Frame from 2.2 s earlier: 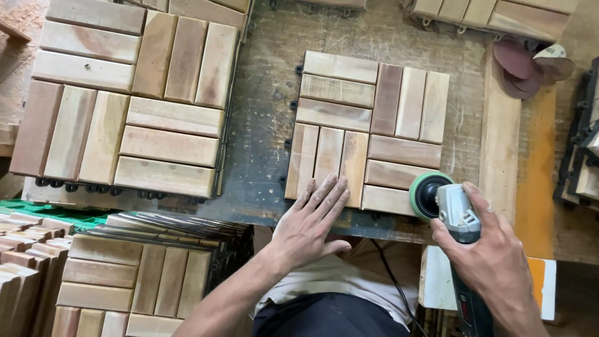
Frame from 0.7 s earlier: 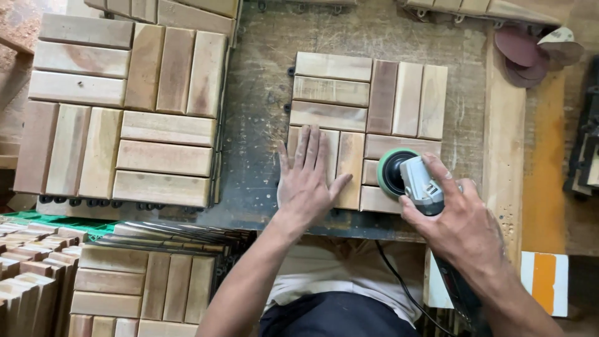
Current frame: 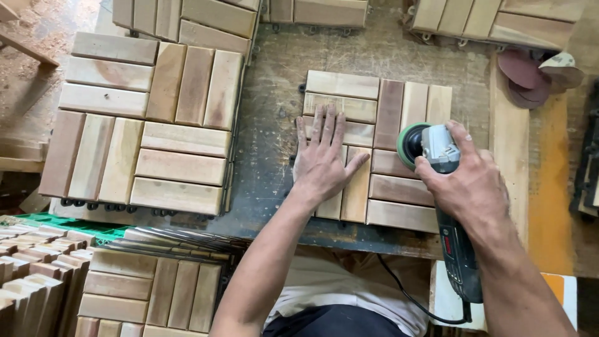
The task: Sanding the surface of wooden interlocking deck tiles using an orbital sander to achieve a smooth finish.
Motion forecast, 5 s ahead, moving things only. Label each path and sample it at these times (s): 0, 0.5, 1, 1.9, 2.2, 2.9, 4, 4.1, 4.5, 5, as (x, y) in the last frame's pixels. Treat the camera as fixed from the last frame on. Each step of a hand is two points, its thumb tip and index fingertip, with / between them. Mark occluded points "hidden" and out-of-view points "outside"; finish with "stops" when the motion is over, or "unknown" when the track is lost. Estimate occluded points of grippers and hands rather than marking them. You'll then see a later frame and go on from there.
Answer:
corded orbital sander with green pad: (446, 183) (416, 153) (445, 133) (377, 117) (376, 120) (377, 123) (357, 116) (356, 115) (350, 116) (347, 113)
left hand: (368, 156)/(342, 110) (355, 148)/(340, 115) (339, 139)/(321, 108) (317, 134)/(298, 102) (318, 133)/(298, 103) (317, 133)/(297, 102) (309, 130)/(291, 101) (309, 130)/(289, 101) (306, 130)/(286, 101) (305, 131)/(283, 102)
right hand: (420, 158)/(451, 122) (388, 132)/(416, 93) (421, 107)/(452, 75) (347, 99)/(372, 60) (344, 103)/(366, 59) (345, 110)/(368, 65) (326, 111)/(339, 63) (328, 107)/(340, 59) (319, 112)/(330, 63) (316, 107)/(326, 59)

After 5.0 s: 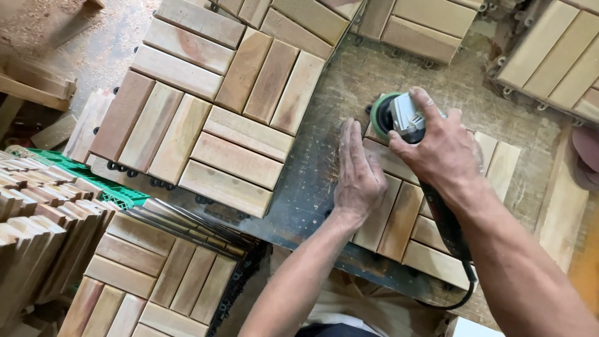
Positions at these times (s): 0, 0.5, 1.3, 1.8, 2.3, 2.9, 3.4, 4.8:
corded orbital sander with green pad: (420, 152) (420, 144) (417, 155) (424, 162) (442, 170) (487, 192) (444, 157) (505, 183)
left hand: (369, 157)/(358, 123) (368, 157)/(358, 123) (368, 159)/(360, 124) (368, 160)/(362, 123) (370, 162)/(365, 125) (402, 160)/(397, 126) (380, 149)/(366, 116) (421, 172)/(422, 135)
right hand: (389, 137)/(413, 92) (391, 130)/(416, 83) (387, 146)/(407, 100) (396, 151)/(419, 104) (415, 155)/(443, 110) (460, 169)/(488, 131) (417, 136)/(450, 94) (482, 154)/(521, 118)

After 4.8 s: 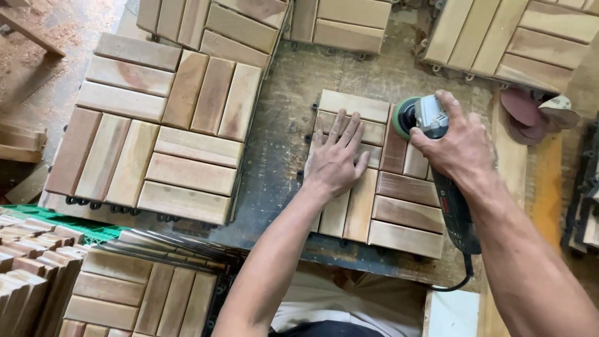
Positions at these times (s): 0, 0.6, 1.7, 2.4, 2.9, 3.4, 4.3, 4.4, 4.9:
corded orbital sander with green pad: (440, 152) (425, 173) (423, 197) (420, 223) (417, 248) (423, 163) (459, 183) (456, 194) (487, 161)
left hand: (370, 156)/(365, 122) (347, 148)/(348, 121) (342, 146)/(346, 119) (341, 143)/(346, 117) (342, 141)/(344, 115) (342, 141)/(343, 113) (349, 144)/(350, 119) (350, 144)/(350, 118) (354, 145)/(350, 119)
right hand: (413, 129)/(442, 91) (397, 161)/(417, 120) (396, 191)/(409, 146) (393, 223)/(401, 174) (392, 255)/(393, 200) (393, 154)/(408, 106) (429, 166)/(450, 125) (426, 179)/(446, 135) (464, 135)/(493, 101)

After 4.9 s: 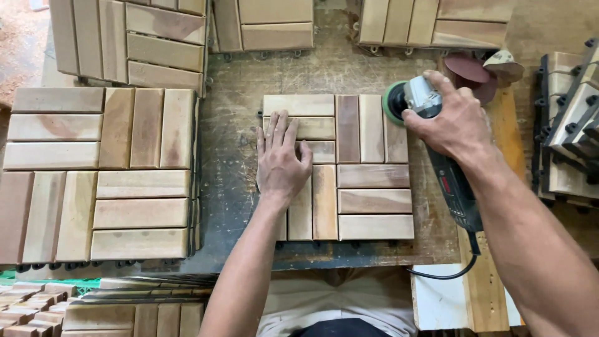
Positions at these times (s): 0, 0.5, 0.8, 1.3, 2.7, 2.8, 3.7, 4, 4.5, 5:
corded orbital sander with green pad: (436, 134) (416, 203) (429, 208) (424, 196) (415, 174) (418, 170) (403, 145) (384, 135) (342, 128) (385, 149)
left hand: (306, 144)/(297, 119) (304, 146)/(297, 121) (305, 145)/(297, 120) (305, 145)/(297, 121) (305, 145)/(297, 123) (305, 146)/(295, 123) (297, 147)/(283, 123) (297, 146)/(283, 124) (291, 145)/(278, 122) (290, 141)/(276, 120)
right hand: (407, 112)/(429, 71) (388, 187)/(407, 146) (399, 187)/(426, 144) (395, 175)/(423, 131) (385, 153)/(410, 120) (389, 142)/(422, 133) (372, 125)/(390, 88) (353, 119)/(372, 83) (310, 112)/(334, 90) (353, 124)/(383, 118)

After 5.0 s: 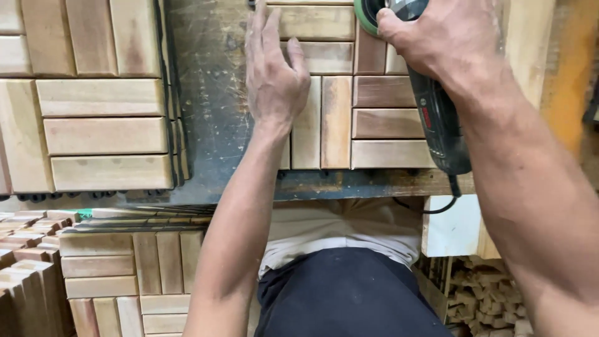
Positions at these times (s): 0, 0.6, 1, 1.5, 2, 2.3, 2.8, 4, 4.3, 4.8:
corded orbital sander with green pad: (421, 51) (446, 68) (420, 96) (427, 119) (456, 73) (457, 38) (382, 41) (468, 38) (424, 18) (322, 27)
left hand: (293, 40)/(274, 8) (289, 42)/(272, 8) (287, 40)/(272, 8) (283, 37)/(268, 8) (282, 39)/(268, 9) (285, 37)/(269, 8) (277, 31)/(259, 4) (274, 32)/(258, 6) (273, 25)/(260, 1) (260, 26)/(253, 1)
right hand: (381, 12)/(425, 3) (423, 29)/(451, 30) (388, 69)/(427, 10) (391, 92)/(429, 31) (427, 32)/(470, 20) (404, 5)/(435, 20) (332, 6)/(364, 14) outside/(477, 6) outside outside

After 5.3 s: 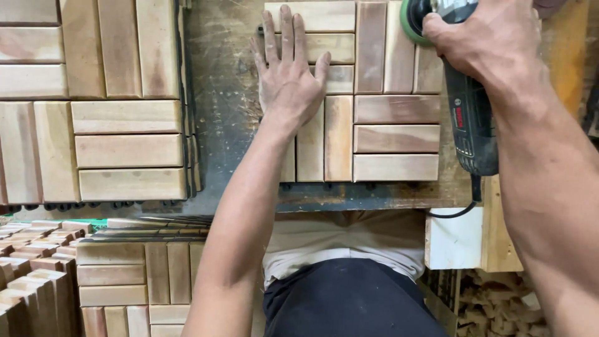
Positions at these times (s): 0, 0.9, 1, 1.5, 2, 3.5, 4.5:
corded orbital sander with green pad: (463, 54) (479, 132) (485, 123) (453, 76) (355, 41) (398, 39) (329, 38)
left hand: (329, 54)/(295, 12) (338, 58)/(303, 17) (338, 59)/(304, 19) (329, 56)/(299, 21) (282, 59)/(262, 27) (289, 49)/(284, 17) (269, 48)/(256, 21)
right hand: (428, 17)/(468, 8) (445, 107)/(487, 54) (454, 95)/(495, 42) (420, 44)/outside (316, 18)/outside (361, 9)/outside (286, 16)/outside

